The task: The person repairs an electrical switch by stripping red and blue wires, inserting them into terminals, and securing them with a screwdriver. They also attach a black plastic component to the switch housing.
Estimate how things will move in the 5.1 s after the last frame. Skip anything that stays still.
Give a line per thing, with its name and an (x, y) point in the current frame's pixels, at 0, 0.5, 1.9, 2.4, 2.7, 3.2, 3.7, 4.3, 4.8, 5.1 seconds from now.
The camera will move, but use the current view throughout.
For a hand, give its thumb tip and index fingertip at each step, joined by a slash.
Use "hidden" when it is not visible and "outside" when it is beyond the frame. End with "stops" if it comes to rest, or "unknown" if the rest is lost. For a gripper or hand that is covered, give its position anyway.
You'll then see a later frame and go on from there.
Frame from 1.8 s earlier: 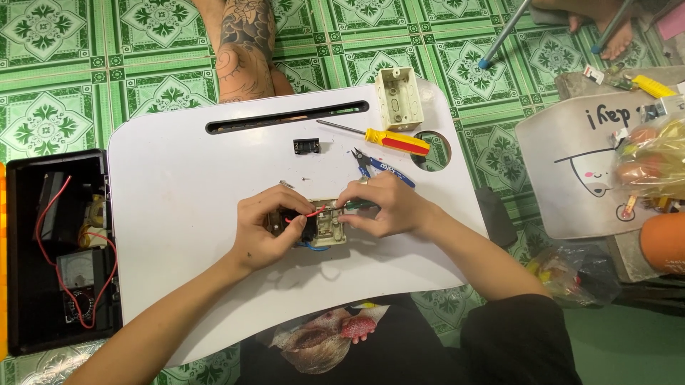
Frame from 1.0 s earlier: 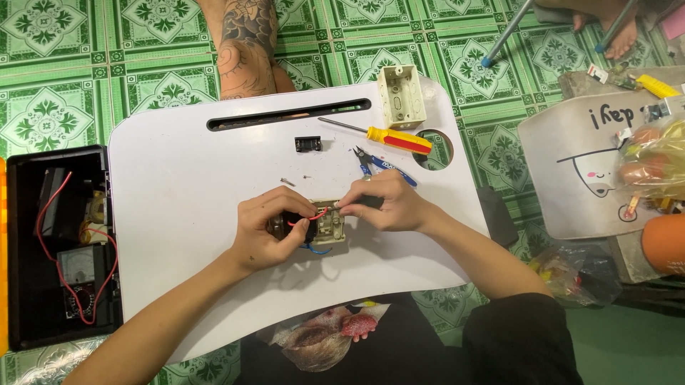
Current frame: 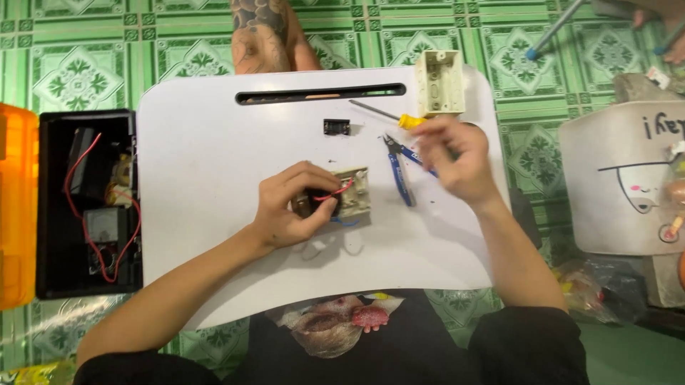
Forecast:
cream switch plate with red and blue wires: (338, 197) (352, 214) (347, 207) (344, 193) (344, 191) (343, 193) (342, 192) (339, 193) (343, 183) (343, 182)
small green screwdriver: (447, 153) (412, 151) hidden hidden hidden (385, 179) (390, 162) (387, 200) hidden hidden
left hand: (338, 195)/(339, 192) (350, 214)/(354, 207) (301, 183)/(302, 178) (309, 164)/(317, 158) (308, 168)/(327, 162) (307, 165)/(317, 151) (335, 209)/(338, 180) (334, 200)/(335, 200) (336, 190)/(334, 186) (336, 189)/(332, 184)
right hand: (422, 141)/(411, 139) (400, 141)/(390, 139) (369, 228)/(359, 180) (362, 221)/(359, 168) (368, 209)/(364, 173) (379, 181)/(374, 174) (386, 163)/(382, 149) (387, 199)/(384, 211) (365, 197)/(362, 182) (368, 192)/(367, 191)

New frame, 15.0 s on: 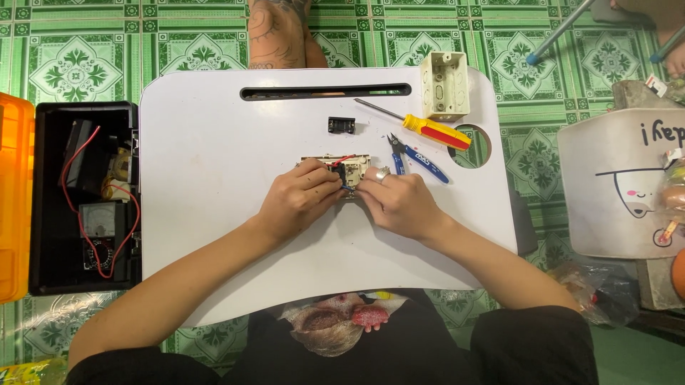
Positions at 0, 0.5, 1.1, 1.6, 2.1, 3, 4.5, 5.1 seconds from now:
small green screwdriver: hidden hidden (390, 174) (395, 170) (377, 170) (376, 196) (387, 194) (387, 194)
left hand: (343, 188)/(342, 186) (344, 187)/(342, 184) (343, 187)/(341, 181) (290, 150)/(306, 135) (294, 168)/(292, 161) (290, 155)/(292, 150) (295, 151)/(288, 152) (295, 145)/(294, 140)
right hand: (360, 189)/(360, 191) (359, 188)/(360, 189) (381, 173)/(376, 170) (393, 164)/(382, 153) (375, 173)/(383, 159) (364, 200)/(374, 193) (368, 197)/(379, 169) (390, 151)/(393, 142)

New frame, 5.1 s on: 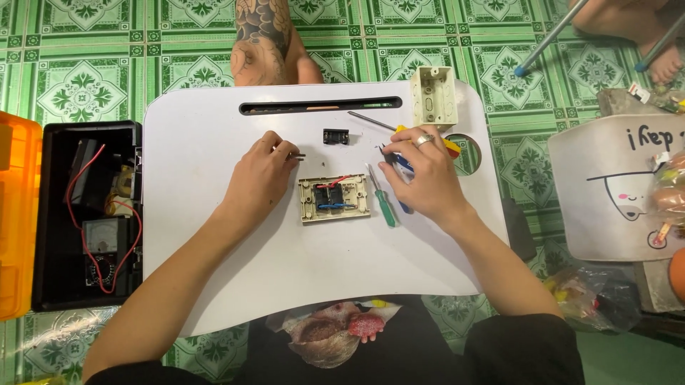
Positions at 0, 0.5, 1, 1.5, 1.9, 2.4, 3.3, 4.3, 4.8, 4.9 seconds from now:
cream switch plate with red and blue wires: (334, 199) (334, 199) (335, 200) (336, 198) (327, 176) (332, 188) (338, 190) (323, 169) (333, 182) (333, 185)
black plastic switch component: (336, 137) (336, 137) (336, 137) (355, 149) (376, 170) (346, 186) (347, 198) (357, 224) (364, 219) (364, 220)
left hand: (293, 159)/(292, 155) (337, 199)/(330, 176) (335, 226)/(337, 165) (334, 228)/(334, 161) (332, 207)/(314, 149) (333, 200)/(328, 173) (322, 191)/(338, 184) (321, 179)/(313, 146) (328, 213)/(331, 156) (332, 213)/(332, 161)
right hand: (383, 162)/(386, 153) (398, 150)/(399, 144) (352, 151)/(341, 133) (367, 149)/(356, 148) (380, 168)/(377, 166) (358, 194)/(353, 193) (362, 190)/(353, 200) (361, 240)/(350, 213) (364, 231)/(345, 214) (366, 231)/(346, 216)

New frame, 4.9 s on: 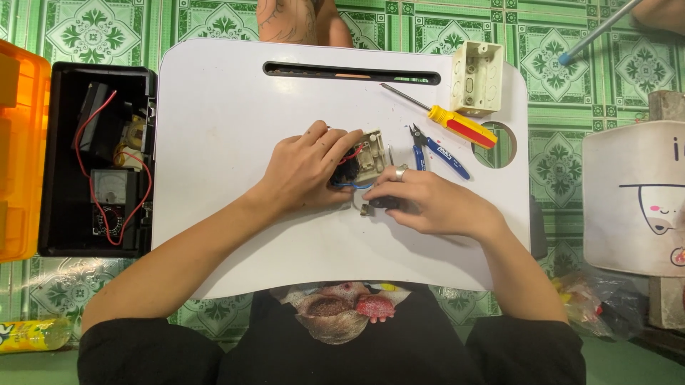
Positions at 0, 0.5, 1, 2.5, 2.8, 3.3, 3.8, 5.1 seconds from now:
black plastic switch component: (386, 202) (392, 179) (402, 163) (384, 180) (377, 183) (371, 175) (370, 176) (376, 177)
left hand: (350, 190)/(358, 134) (352, 199)/(364, 143) (373, 217)/(366, 210) (366, 181)/(362, 177) (371, 197)/(359, 189) (358, 172)/(355, 165) (351, 169)/(361, 167) (356, 178)/(372, 169)
right hand: (387, 214)/(367, 196) (394, 183)/(380, 167) (401, 169)/(396, 154) (385, 183)/(378, 173) (386, 179)/(379, 183) (386, 173)/(380, 170) (385, 175)/(377, 156) (374, 193)/(366, 155)

